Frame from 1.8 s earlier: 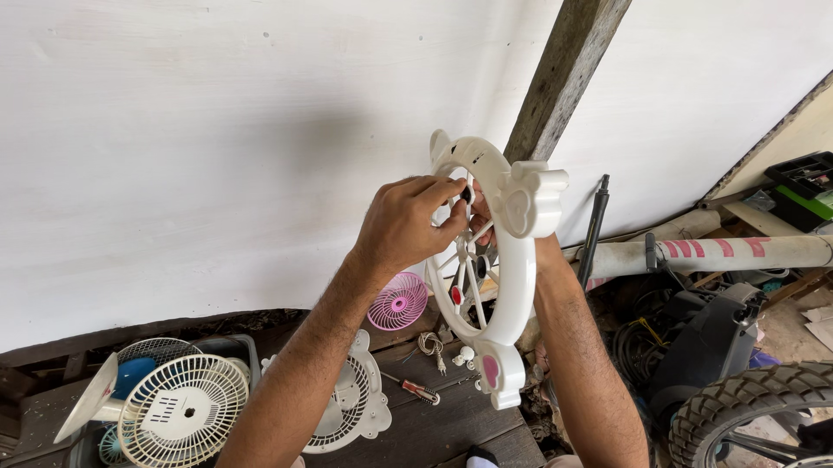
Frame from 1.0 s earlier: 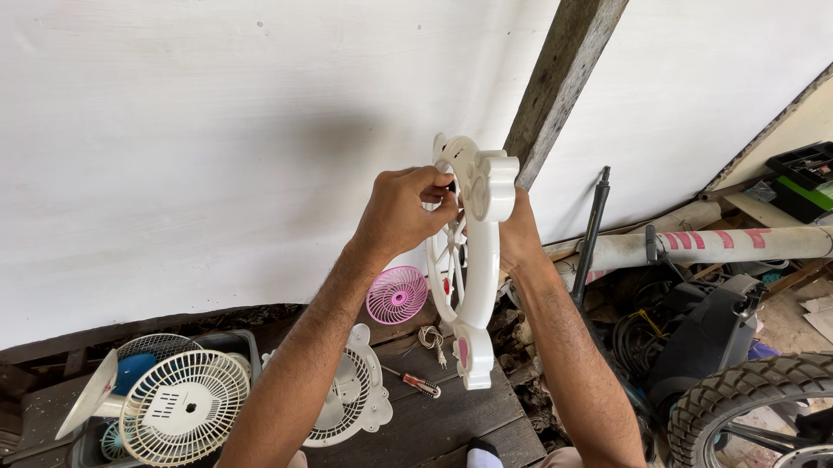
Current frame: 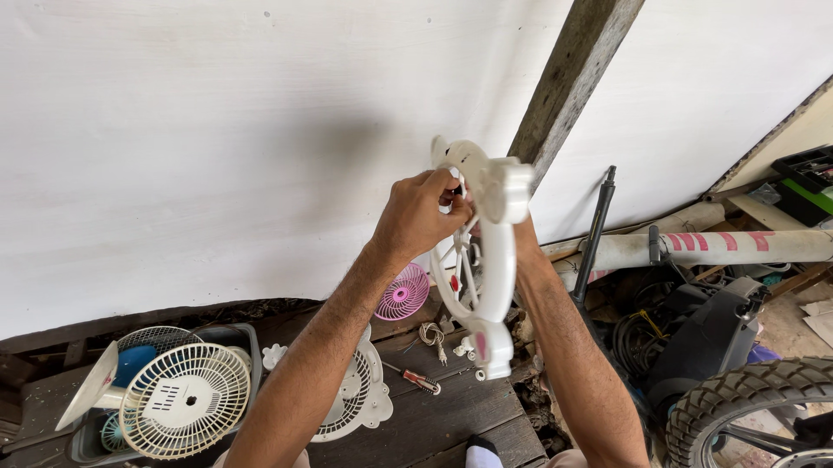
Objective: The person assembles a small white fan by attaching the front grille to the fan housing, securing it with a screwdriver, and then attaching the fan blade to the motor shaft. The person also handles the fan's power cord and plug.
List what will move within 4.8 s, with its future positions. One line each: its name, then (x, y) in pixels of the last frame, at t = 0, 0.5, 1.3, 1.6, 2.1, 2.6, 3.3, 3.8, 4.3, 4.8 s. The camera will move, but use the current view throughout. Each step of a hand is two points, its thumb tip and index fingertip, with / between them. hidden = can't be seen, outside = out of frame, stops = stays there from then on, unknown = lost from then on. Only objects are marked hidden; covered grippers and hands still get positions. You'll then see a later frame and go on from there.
white cat-shaped fan grille: (475, 247) (470, 244) (471, 242) (473, 235) (474, 248) (468, 244) (464, 248) (481, 274) (508, 340) (531, 403)
small black plastic eye piece: (458, 190) (454, 193) (455, 189) (464, 188) (453, 193) (456, 186) (449, 192) (431, 238) (421, 334) hidden
small black plastic eye piece: hidden hidden (468, 253) (487, 249) hidden hidden hidden hidden hidden hidden
small red plastic nose piece: (454, 282) (453, 281) (443, 278) (454, 282) (458, 291) (454, 282) (449, 287) (477, 317) hidden hidden
left hand: (466, 202)/(456, 185) (464, 202)/(452, 189) (460, 194)/(458, 181) (465, 199)/(467, 181) (463, 207)/(453, 189) (463, 188)/(453, 182) (456, 199)/(451, 183) (441, 247)/(437, 234) (424, 348)/(415, 338) (426, 397)/(420, 387)
right hand: (469, 205)/(466, 196) (472, 211)/(472, 204) (484, 198)/(470, 194) (480, 192)/(469, 188) (470, 206)/(464, 201) (464, 196)/(463, 188) (461, 205)/(457, 203) (472, 236)/(463, 222) (478, 317)/(469, 301) (494, 357)/(482, 351)

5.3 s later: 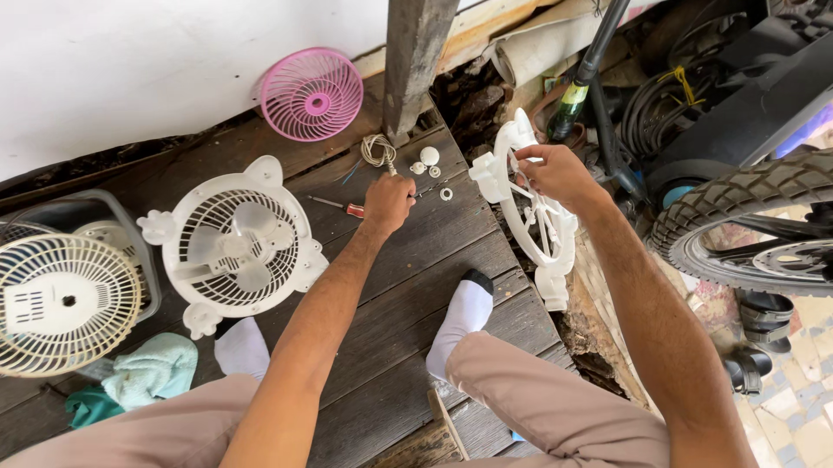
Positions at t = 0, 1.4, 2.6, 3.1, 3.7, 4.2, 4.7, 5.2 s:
white cat-shaped fan grille: (531, 208) (537, 174) (525, 87) (546, 78) (560, 80) (560, 91) (567, 81) (552, 98)
left hand: (414, 201)/(410, 195) (485, 205)/(480, 186) (442, 165)/(469, 118) (455, 172)/(477, 124) (464, 187)/(477, 126) (473, 192)/(486, 133) (465, 187)/(480, 123) (464, 184)/(477, 127)
right hand: (518, 166)/(512, 163) (528, 130)/(528, 130) (548, 162)/(552, 142) (493, 166)/(496, 140) (497, 160)/(497, 157) (499, 157)/(502, 164) (495, 158)/(494, 157) (526, 171)/(541, 136)

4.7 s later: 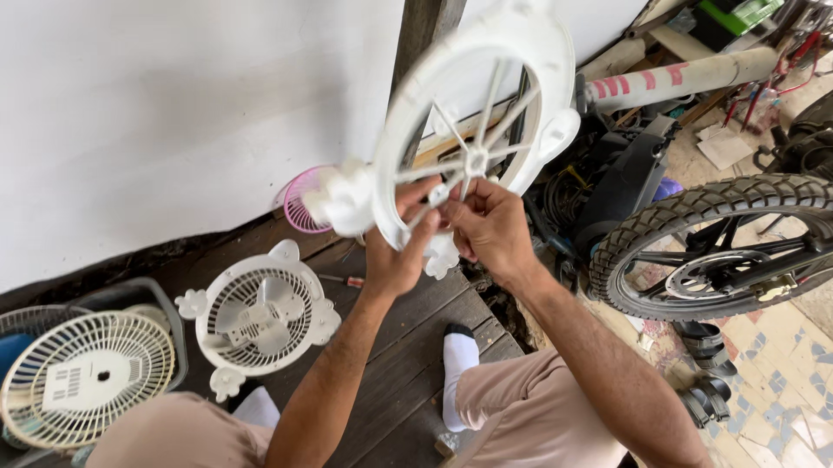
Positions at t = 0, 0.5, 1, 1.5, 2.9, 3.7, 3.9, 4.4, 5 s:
white cat-shaped fan grille: (474, 151) (468, 159) (482, 165) (498, 166) (458, 191) (471, 177) (473, 172) (469, 166) (461, 173)
small black plastic eye piece: hidden hidden hidden hidden (453, 204) (469, 200) (470, 197) (467, 194) (459, 199)
left hand: (431, 216)/(432, 181) (430, 215)/(431, 184) (445, 228)/(450, 202) (450, 231)/(453, 220) (450, 228)/(455, 191) (471, 206)/(471, 190) (477, 207)/(473, 188) (476, 203)/(472, 189) (468, 207)/(461, 193)
right hand: (446, 200)/(445, 202) (465, 201)/(468, 181) (459, 215)/(463, 181) (463, 219)/(466, 194) (456, 218)/(448, 226) (470, 227)/(474, 213) (475, 231)/(472, 217) (469, 235)/(469, 216) (461, 240)/(461, 220)

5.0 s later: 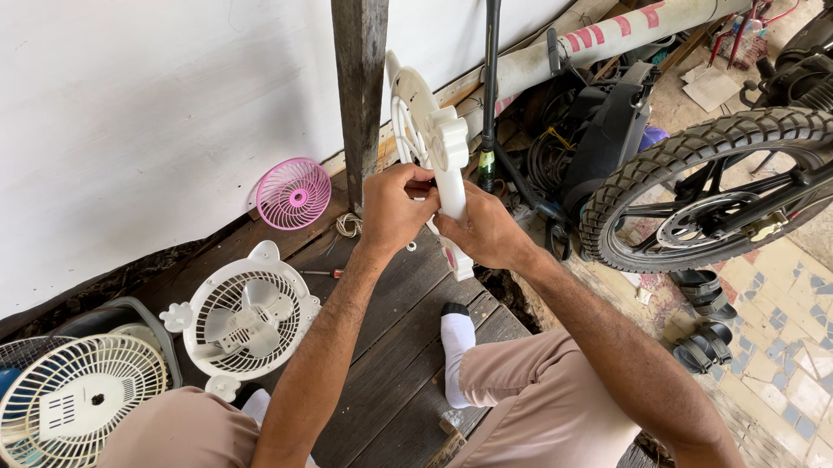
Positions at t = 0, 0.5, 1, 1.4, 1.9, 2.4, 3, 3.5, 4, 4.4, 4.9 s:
white cat-shaped fan grille: (429, 156) (432, 165) (436, 183) (432, 186) (436, 187) (440, 189) (433, 197) (434, 192) (445, 195) (469, 225) (464, 233)
small black plastic eye piece: (431, 183) (431, 190) (437, 198) hidden hidden hidden (435, 207) (430, 202) (410, 206) (388, 257) (387, 269)
small red plastic nose piece: hidden hidden hidden hidden hidden hidden (428, 245) (421, 241) (437, 240) (469, 264) (470, 266)
left hand: (441, 190)/(433, 177) (443, 195)/(433, 183) (439, 213)/(435, 188) (435, 220)/(432, 198) (430, 216)/(435, 198) (437, 213)/(440, 195) (440, 214)/(440, 201) (430, 204)/(427, 193) (402, 207)/(404, 197) (387, 259)/(387, 254) (383, 268)/(384, 265)
right hand: (437, 224)/(435, 204) (439, 225)/(438, 214) (442, 216)/(445, 221) (443, 222)/(448, 233) (440, 224)/(440, 232) (445, 225)/(447, 233) (443, 230)/(448, 234) (444, 222)/(445, 215) (472, 218)/(468, 211) (487, 237)/(484, 228) (484, 244)/(478, 234)

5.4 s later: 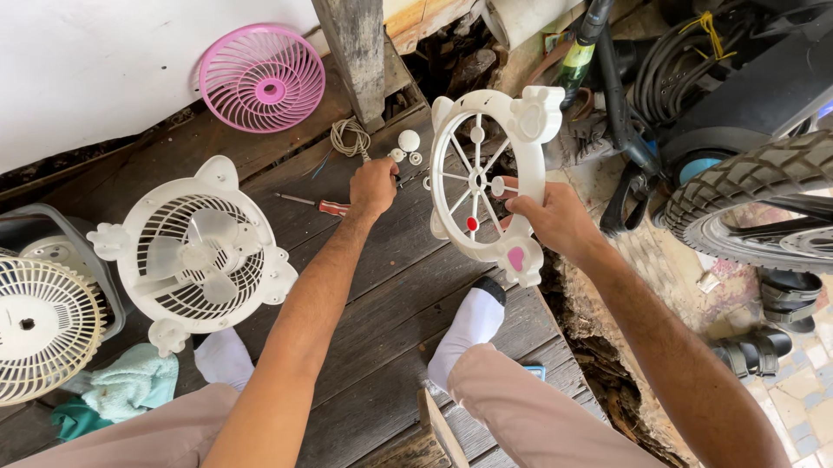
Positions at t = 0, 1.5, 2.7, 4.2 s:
white cat-shaped fan grille: (483, 179) (518, 168) (641, 147) (626, 144)
left hand: (392, 176)/(395, 172) (438, 234)/(442, 195) (454, 248)/(491, 172) (454, 267)/(495, 186)
right hand: (513, 204)/(501, 183) (582, 153)/(533, 150) (522, 200)/(511, 158) (506, 205)/(505, 162)

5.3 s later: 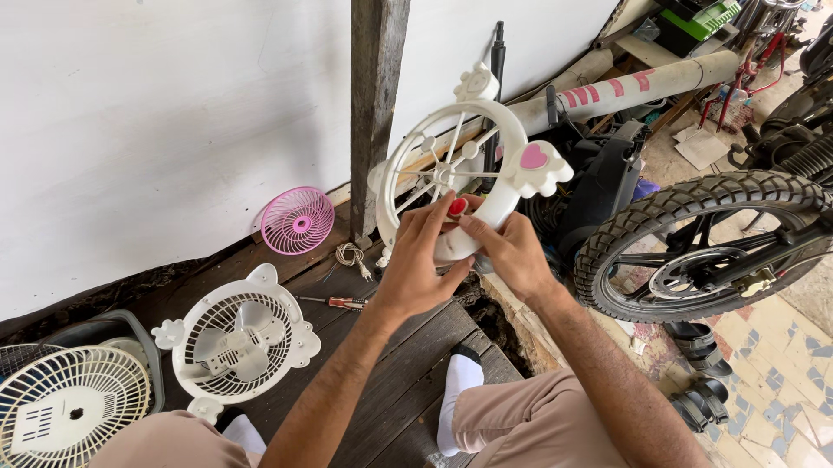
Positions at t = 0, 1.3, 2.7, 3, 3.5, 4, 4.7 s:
small red plastic nose piece: (457, 207) (456, 214) (463, 217) (461, 218) (461, 218) (458, 212) (412, 215)
left hand: (467, 263)/(449, 195) (461, 220)/(458, 213) (461, 234)/(463, 211) (460, 229)/(460, 208) (459, 229)/(458, 214) (461, 222)/(450, 213) (418, 222)/(417, 212)
right hand: (464, 220)/(458, 203) (473, 232)/(457, 216) (479, 225)/(465, 222) (476, 229)/(467, 214) (473, 233)/(469, 213) (497, 220)/(479, 202) (503, 216)/(482, 209)

